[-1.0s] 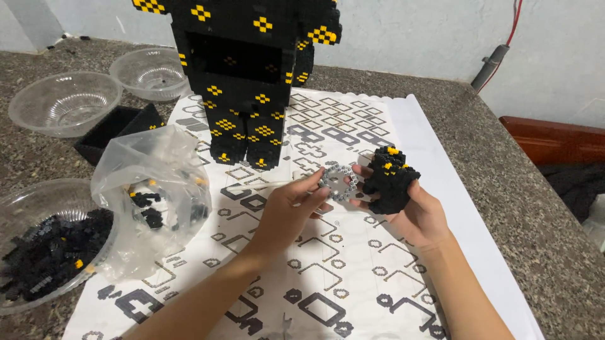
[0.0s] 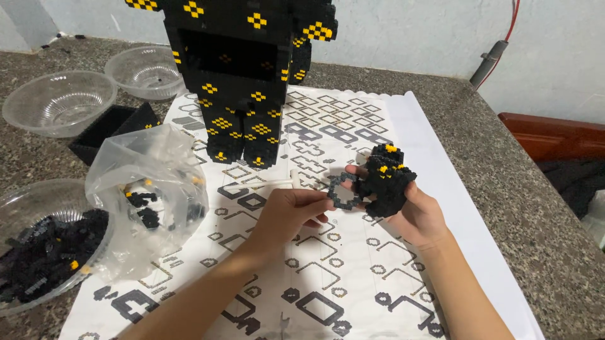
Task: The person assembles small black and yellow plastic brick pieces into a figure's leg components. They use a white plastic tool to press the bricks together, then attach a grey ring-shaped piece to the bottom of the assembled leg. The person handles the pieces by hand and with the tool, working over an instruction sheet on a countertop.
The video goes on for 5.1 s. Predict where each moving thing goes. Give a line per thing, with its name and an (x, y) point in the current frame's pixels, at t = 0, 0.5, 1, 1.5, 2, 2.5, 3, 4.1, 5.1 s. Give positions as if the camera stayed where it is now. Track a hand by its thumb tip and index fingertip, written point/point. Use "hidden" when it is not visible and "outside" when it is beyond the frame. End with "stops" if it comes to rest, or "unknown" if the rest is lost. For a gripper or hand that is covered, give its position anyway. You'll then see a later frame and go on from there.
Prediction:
grey ring-shaped brick piece: (344, 191) (344, 190) (340, 195) (342, 194) (341, 193) (320, 167) (329, 171) (330, 172) (337, 178)
black and yellow brick leg assembly: (386, 187) (385, 187) (379, 191) (380, 191) (380, 191) (374, 180) (369, 190) (357, 195) (347, 199)
left hand: (328, 205)/(330, 198) (329, 204)/(331, 196) (327, 197)/(329, 196) (330, 198)/(331, 195) (332, 207)/(334, 200) (315, 180)/(317, 180) (323, 183)/(326, 184) (319, 186)/(316, 157) (324, 194)/(324, 167)
right hand: (410, 179)/(362, 155) (409, 177)/(363, 156) (403, 182)/(357, 164) (404, 187)/(360, 164) (403, 190)/(360, 162) (366, 201)/(371, 151) (353, 191)/(373, 170) (366, 181)/(350, 172) (347, 205)/(338, 179)

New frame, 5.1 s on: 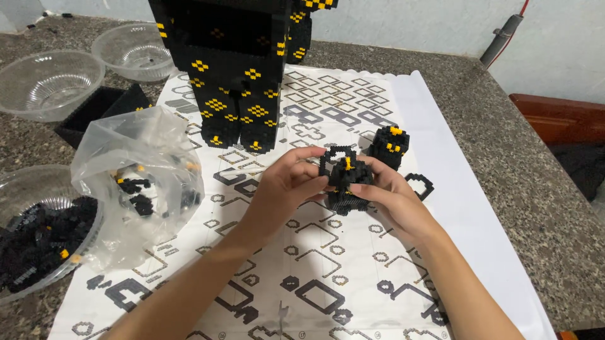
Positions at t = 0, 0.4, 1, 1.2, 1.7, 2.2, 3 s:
grey ring-shaped brick piece: (337, 162) (336, 161) (347, 175) stops
left hand: (324, 180)/(324, 151) (324, 180)/(322, 147) (333, 189)/(344, 172) (333, 186)/(341, 177) (330, 183)/(340, 177) (329, 183)/(335, 185) (327, 192)/(332, 178)
right hand: (348, 191)/(339, 164) (354, 194)/(339, 161) (345, 207)/(344, 152) (345, 206)/(342, 153) (346, 204)/(345, 150) (351, 206)/(349, 156) (345, 194)/(343, 155)

